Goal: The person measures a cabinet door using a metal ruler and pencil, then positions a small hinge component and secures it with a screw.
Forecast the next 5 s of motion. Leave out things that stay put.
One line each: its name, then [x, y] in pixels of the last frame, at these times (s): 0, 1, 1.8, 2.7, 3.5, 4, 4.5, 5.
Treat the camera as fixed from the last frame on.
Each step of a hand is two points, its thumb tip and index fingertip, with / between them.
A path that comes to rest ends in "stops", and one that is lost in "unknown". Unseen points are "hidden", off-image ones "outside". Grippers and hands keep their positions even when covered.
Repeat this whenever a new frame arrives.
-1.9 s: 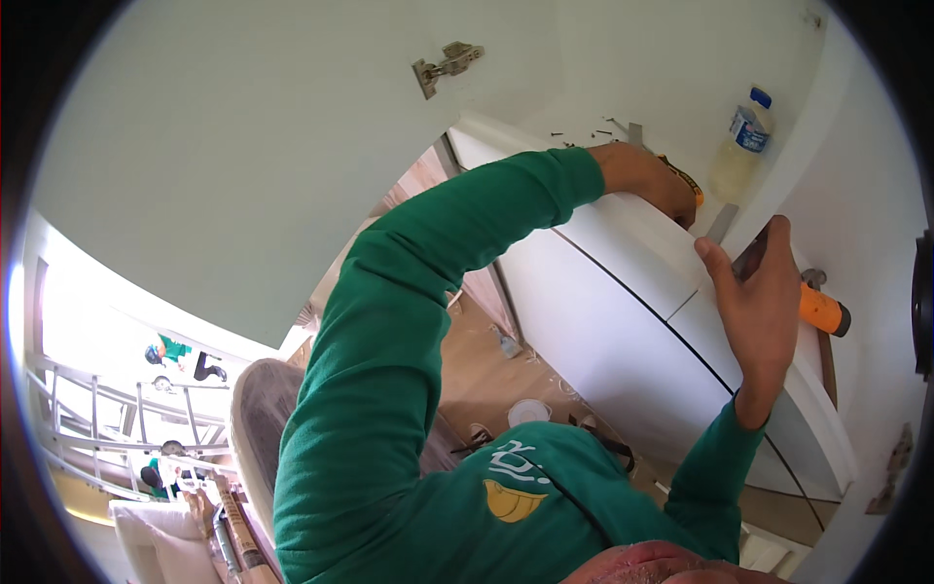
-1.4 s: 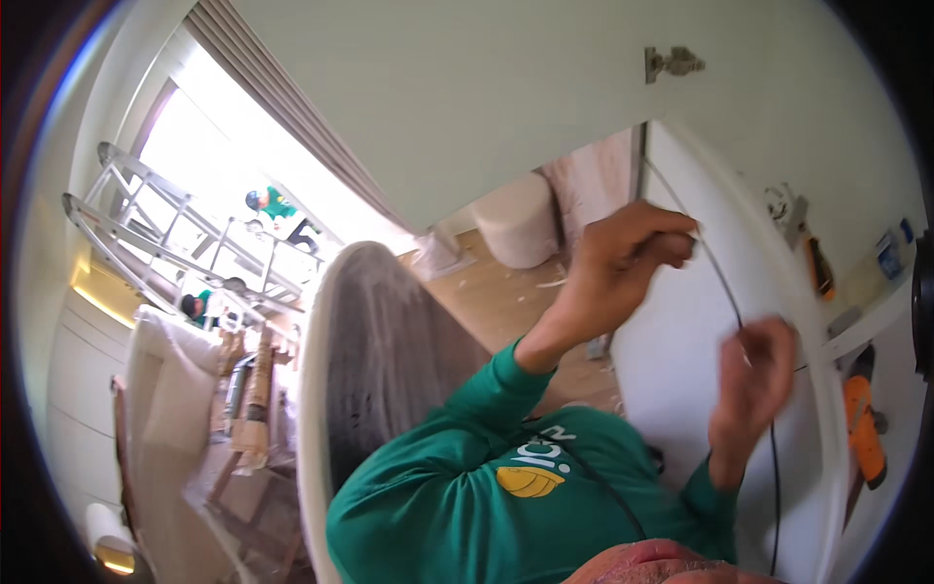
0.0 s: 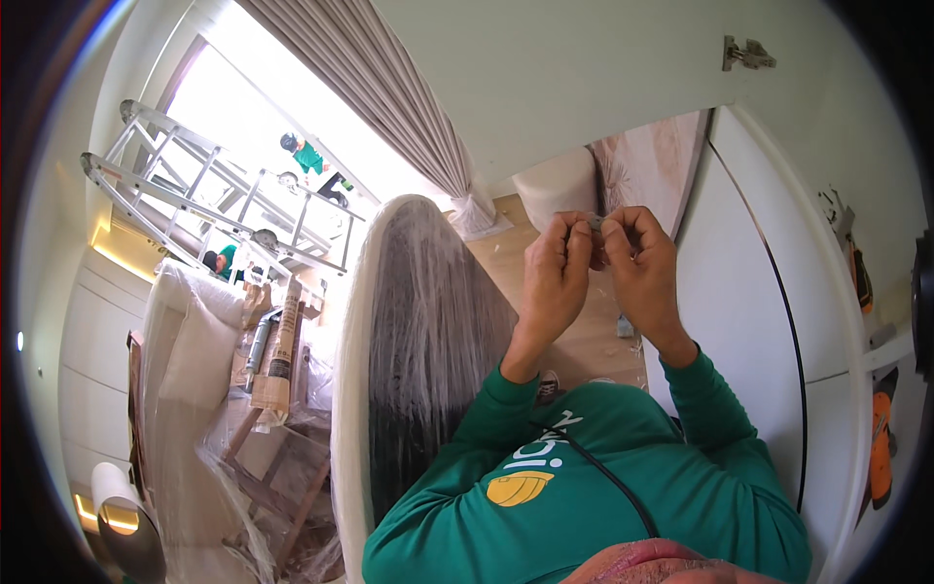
small metal hinge plate: [595, 223] [525, 206] [500, 159] [511, 170] stops
left hand: [584, 224]/[592, 227] [518, 216]/[519, 200] [498, 167]/[478, 146] [519, 187]/[499, 160] [510, 171]/[498, 145] [515, 183]/[494, 154] [509, 172]/[488, 146] [511, 167]/[486, 136]
right hand: [608, 226]/[607, 227] [536, 211]/[539, 205] [516, 168]/[518, 159] [529, 181]/[518, 163] [531, 173]/[520, 158] [532, 180]/[516, 164] [534, 178]/[521, 166] [534, 165]/[521, 153]

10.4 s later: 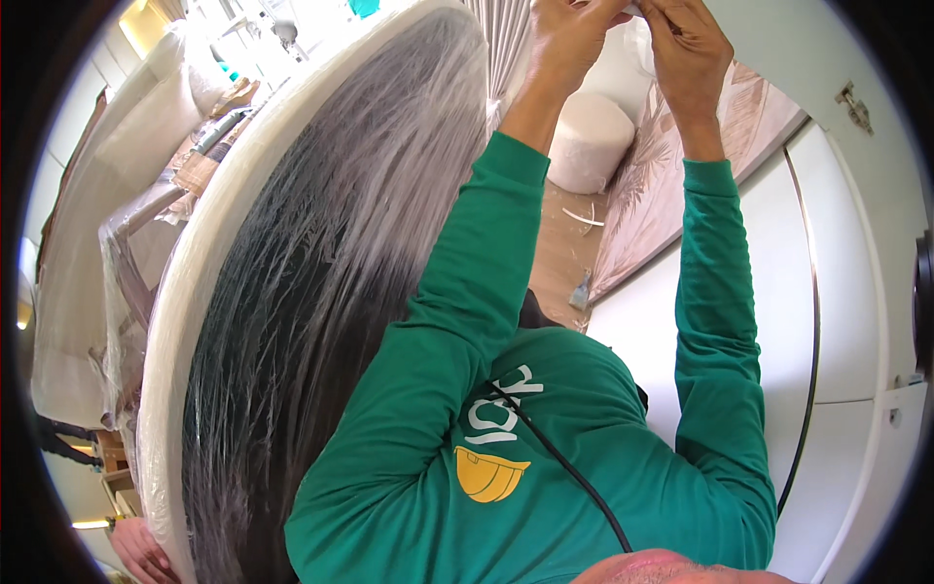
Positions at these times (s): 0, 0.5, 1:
left hand: outside outside [622, 1]/outside
right hand: outside [643, 2]/outside [728, 59]/[733, 34]

